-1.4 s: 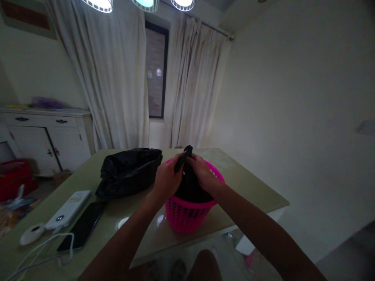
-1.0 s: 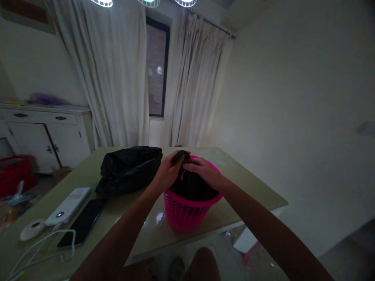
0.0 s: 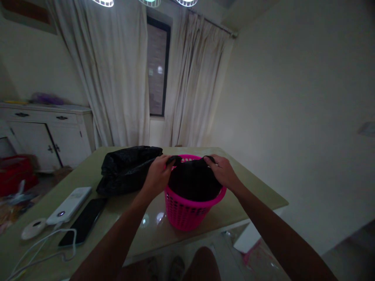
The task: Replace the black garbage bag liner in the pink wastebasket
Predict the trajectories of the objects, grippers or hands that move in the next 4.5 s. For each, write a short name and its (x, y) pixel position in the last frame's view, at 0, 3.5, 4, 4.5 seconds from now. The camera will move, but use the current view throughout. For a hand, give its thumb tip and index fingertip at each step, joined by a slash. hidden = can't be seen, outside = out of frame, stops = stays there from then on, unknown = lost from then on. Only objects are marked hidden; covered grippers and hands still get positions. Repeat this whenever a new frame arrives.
black garbage bag with trash: (193, 180) (240, 193) stops
empty black garbage bag: (128, 169) (200, 184) (191, 179) (189, 180)
left hand: (172, 161)/(175, 165) (167, 199)/(161, 180) (159, 176)/(155, 173) (163, 172)/(158, 169)
right hand: (204, 158)/(204, 164) (217, 191)/(215, 190) unknown

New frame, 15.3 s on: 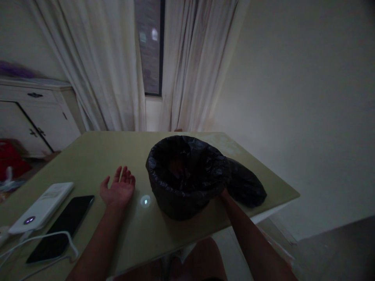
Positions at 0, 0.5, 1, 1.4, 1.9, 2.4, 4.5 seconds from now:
empty black garbage bag: (186, 176) (186, 176) (184, 178) (184, 176) (185, 182) (191, 171) (109, 157)
left hand: (110, 177)/(120, 168) (121, 171)/(129, 167) (162, 204)/(157, 188) (159, 202)/(143, 180) (151, 165)/(148, 156) (158, 152)/(155, 157) (64, 152)/(55, 141)

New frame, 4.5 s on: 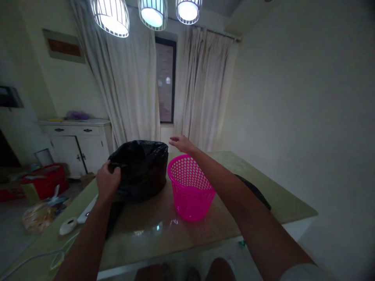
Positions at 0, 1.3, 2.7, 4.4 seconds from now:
black garbage bag with trash: (254, 191) (242, 135) (196, 174) (193, 186)
pink plastic wastebasket: (192, 192) (197, 188) (187, 204) (187, 204)
left hand: (118, 165)/(112, 159) (193, 194)/(195, 195) (177, 169)/(179, 166) (159, 194)/(145, 175)
right hand: (170, 142)/(169, 140) (267, 121)/(258, 114) (211, 166)/(209, 164) (244, 203)/(235, 180)

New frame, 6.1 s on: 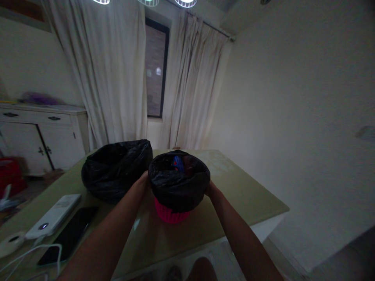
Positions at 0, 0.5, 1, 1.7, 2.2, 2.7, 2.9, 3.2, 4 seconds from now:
black garbage bag with trash: (179, 180) (179, 182) (179, 192) (179, 187) stops

